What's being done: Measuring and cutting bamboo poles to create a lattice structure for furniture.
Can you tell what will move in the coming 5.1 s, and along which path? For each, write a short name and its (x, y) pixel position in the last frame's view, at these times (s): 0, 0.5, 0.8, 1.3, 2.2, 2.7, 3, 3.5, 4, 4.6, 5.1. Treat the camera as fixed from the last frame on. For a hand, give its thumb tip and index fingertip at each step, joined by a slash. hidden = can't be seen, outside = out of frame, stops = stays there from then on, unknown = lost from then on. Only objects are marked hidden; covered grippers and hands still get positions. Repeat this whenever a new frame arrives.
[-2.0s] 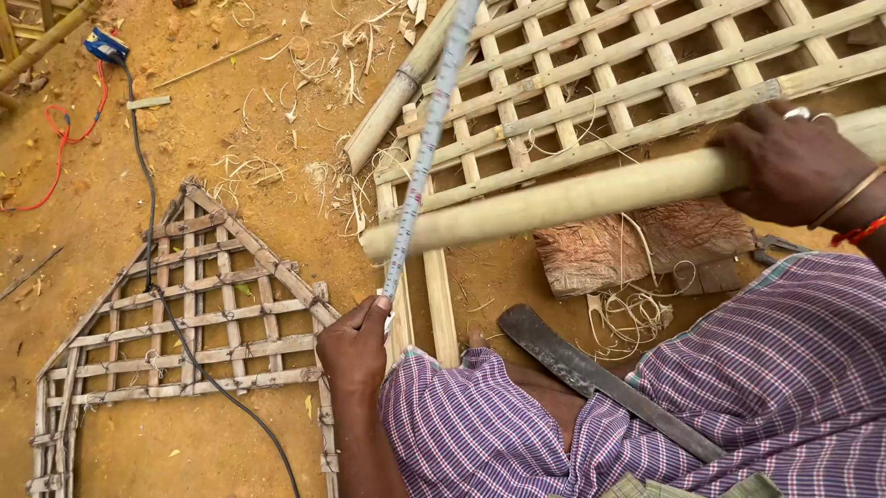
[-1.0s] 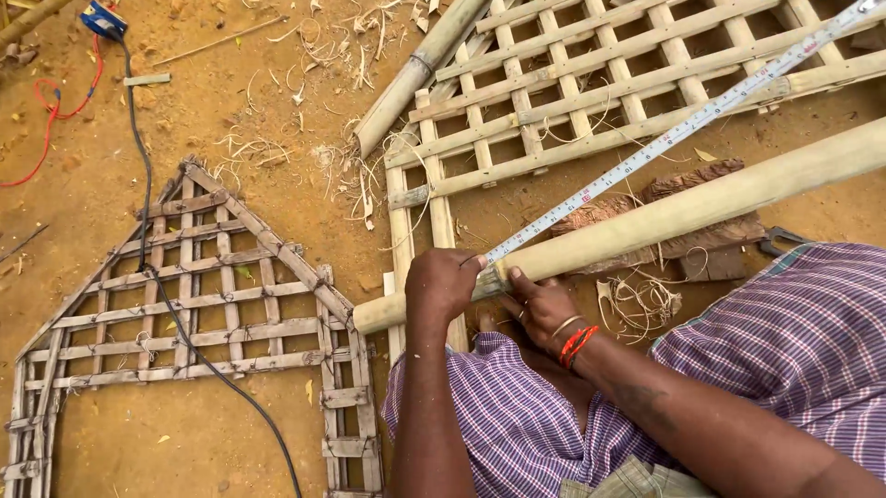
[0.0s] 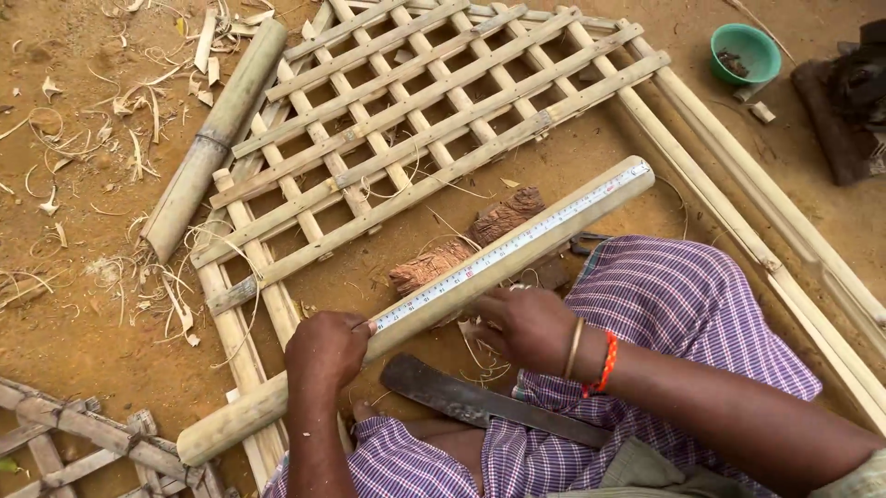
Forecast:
long pale split bamboo pole: (426, 307) (444, 289) (461, 287) (454, 291) (442, 295) (446, 291) (445, 293) (444, 303) (444, 296) stops
white tape measure: (360, 331) (356, 326) (369, 328) (383, 313) (375, 316) (376, 317) (377, 315) (381, 321) (382, 317) (381, 314) (383, 308)
dark steel machete: (487, 405) (487, 405) (467, 416) (497, 420) (703, 266) (674, 264) (670, 262) (667, 264) (672, 267) (658, 270) (686, 301)
left hand: (373, 326)/(366, 326) (368, 322)/(362, 322) (375, 320)/(369, 322) (376, 313)/(377, 317) (384, 312)/(380, 312) (386, 310)/(380, 315) (384, 312)/(381, 315) (388, 316)/(385, 319) (389, 313)/(384, 315) stops
right hand: (474, 337)/(472, 311) (506, 350)/(506, 317) (490, 414)/(496, 383) (557, 406)/(568, 390) (713, 288)/(731, 306) (679, 284)/(697, 299) (682, 282)/(702, 295) (678, 283)/(699, 294) (676, 279)/(697, 294) (658, 274)/(673, 287) (676, 295)/(702, 322)

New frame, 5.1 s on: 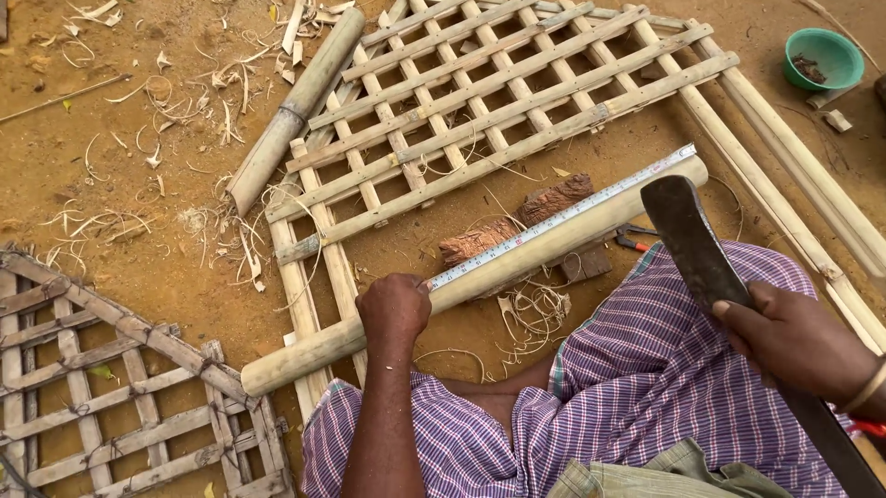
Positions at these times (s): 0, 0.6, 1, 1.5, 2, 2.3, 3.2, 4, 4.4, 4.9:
long pale split bamboo pole: (482, 281) (484, 280) (486, 279) (492, 275) (494, 270) (503, 266) (500, 267) (507, 264) stops
dark steel machete: (734, 307) (663, 344) (641, 330) (633, 325) (621, 315) (619, 304) (574, 355) (568, 351) (563, 348) (552, 334)
right hand: (716, 309)/(741, 339) (658, 360)/(681, 378) (640, 341)/(657, 354) (629, 342)/(647, 352) (615, 331)/(632, 337) (615, 317)/(632, 326) (572, 368)/(590, 374) (565, 367)/(583, 372) (563, 365)/(579, 366) (553, 366)/(567, 360)

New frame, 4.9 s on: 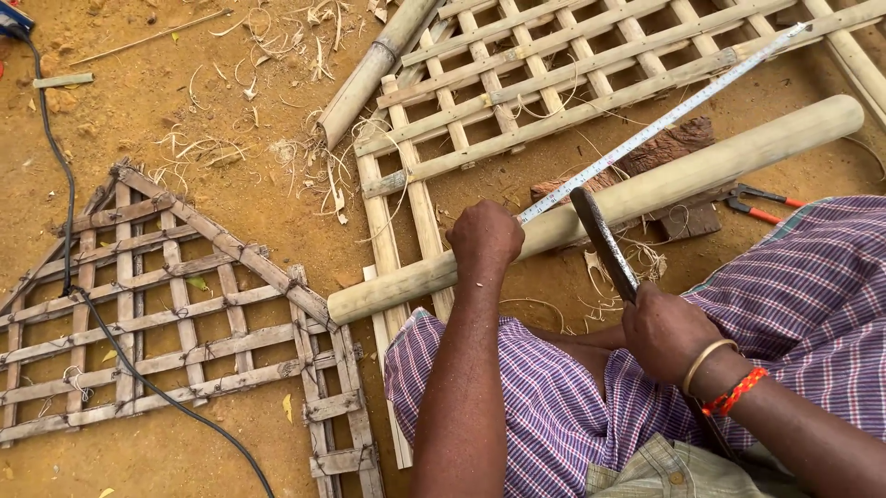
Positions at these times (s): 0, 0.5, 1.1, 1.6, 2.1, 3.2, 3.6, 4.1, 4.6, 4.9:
long pale split bamboo pole: (598, 212) (595, 212) (602, 207) (555, 223) (551, 230) (541, 235) (561, 225) (566, 228) (562, 228) (555, 229)
white tape measure: (512, 223) (505, 222) (498, 229) (489, 233) (494, 232) (443, 261) (446, 254) (456, 254) stops
dark steel machete: (633, 293) (620, 279) (683, 350) (642, 354) (639, 352) (622, 340) (606, 324) (602, 342) (586, 347) (574, 342)
left hand: (513, 221)/(502, 230) (507, 222)/(498, 231) (493, 229)/(493, 232) (492, 234)/(490, 234) (499, 232)/(494, 233) (445, 256)/(443, 256) (449, 251)/(446, 251) (449, 248)/(440, 247) (453, 245)/(444, 244) (456, 244)/(444, 240)
right hand: (631, 324)/(647, 321) (617, 296)/(636, 303) (676, 358)/(701, 372) (648, 362)/(660, 377) (643, 355)/(659, 366) (589, 284)/(603, 234) (610, 339)/(621, 322) (594, 345)/(608, 338) (585, 348)/(599, 339) (576, 349)/(596, 349)

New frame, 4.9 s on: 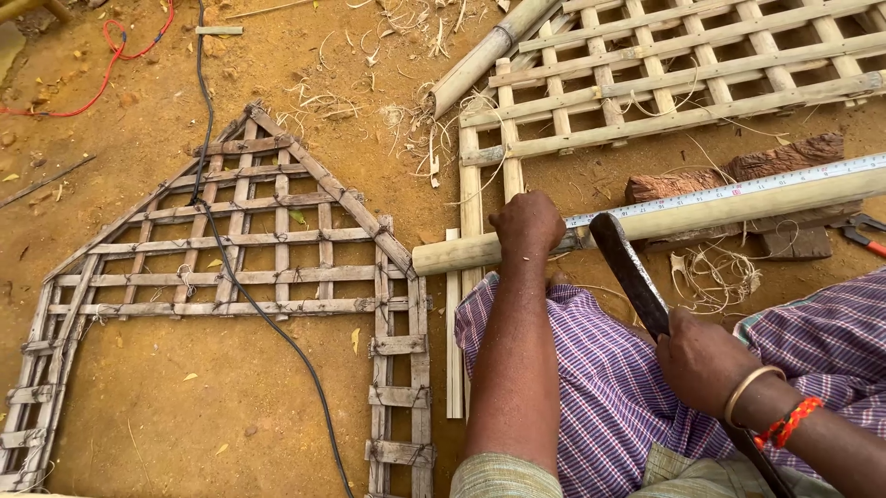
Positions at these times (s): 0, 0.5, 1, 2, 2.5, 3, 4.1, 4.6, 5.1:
long pale split bamboo pole: (658, 221) (665, 222) (667, 226) (666, 216) (744, 182) (718, 188) (719, 188) (722, 187) (689, 188)
white tape measure: (556, 224) (545, 209) (535, 209) (506, 224) (515, 235) (524, 247) stops
dark steel machete: (662, 328) (636, 302) (627, 281) (565, 264) stops
left hand: (550, 220)/(538, 215) (546, 212)/(540, 217) (537, 211)/(534, 215) (594, 240)/(554, 201) (678, 211)/(638, 166) (692, 209)/(646, 181) (706, 210)/(649, 188) (717, 215)/(662, 186) (700, 217)/(660, 177)
right hand: (659, 342)/(681, 349) (633, 321)/(650, 319) (623, 291)/(634, 291) unknown

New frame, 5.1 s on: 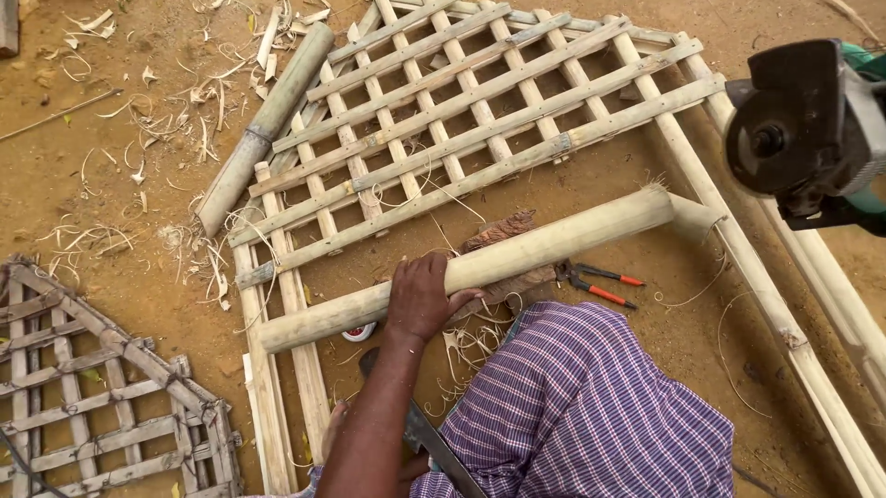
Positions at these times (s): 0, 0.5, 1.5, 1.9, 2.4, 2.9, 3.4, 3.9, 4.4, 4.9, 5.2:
long pale split bamboo pole: (471, 270) (483, 268) (492, 263) (468, 278) (512, 259) (526, 253) (528, 252) (524, 248) (516, 246) (510, 248) (506, 244)
green electric circular saw: (817, 136) (759, 206) (717, 202) (770, 132) (720, 204) (833, 190) (832, 203) (823, 208) (733, 219) (719, 215) (716, 211)
left hand: (484, 300)/(444, 260) (518, 289)/(472, 245) (526, 287)/(481, 243) (439, 319)/(399, 272) (495, 291)/(462, 252) (499, 292)/(468, 250) (500, 290)/(468, 248) (498, 286)/(467, 246) (494, 281)/(464, 242) stops
right hand: (784, 126)/(781, 144) (807, 164)/(803, 178) (712, 174)/(737, 202) (781, 123)/(773, 132) (764, 166)/(760, 177) outside/(883, 160) outside (885, 171)/(868, 178) (774, 185)/(780, 208) (734, 193)/(757, 227) (725, 198)/(750, 228)

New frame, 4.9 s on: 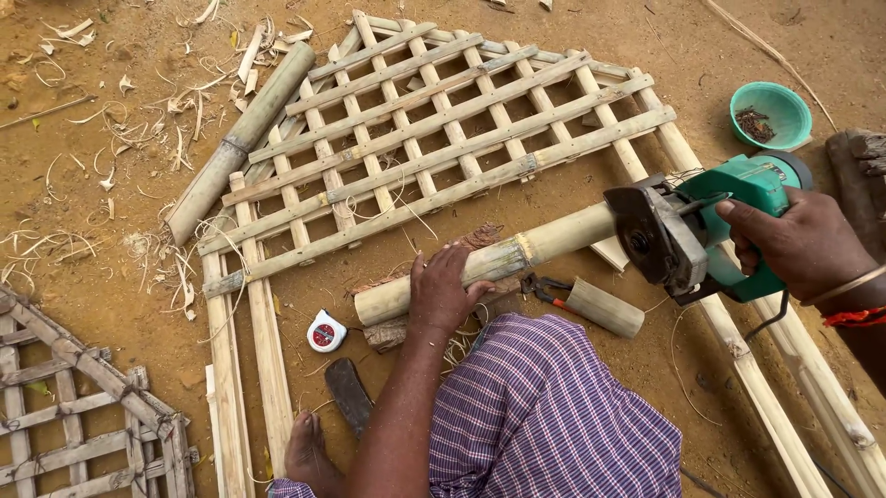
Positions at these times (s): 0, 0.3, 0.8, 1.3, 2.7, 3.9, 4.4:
green electric circular saw: (709, 228) (706, 225) (673, 186) (748, 175) (664, 210) (663, 227) (664, 223)
left hand: (495, 289)/(466, 249) (494, 288)/(466, 247) (496, 286)/(466, 246) (491, 276)/(461, 244) (513, 274)/(481, 241) (490, 293)/(461, 258) (495, 292)/(466, 254)
right hand: (722, 209)/(742, 239) (714, 213)/(735, 240) (685, 165)/(703, 189) (792, 140)/(785, 153) (661, 190)/(689, 225) (676, 210)/(703, 238) (669, 209)/(698, 234)

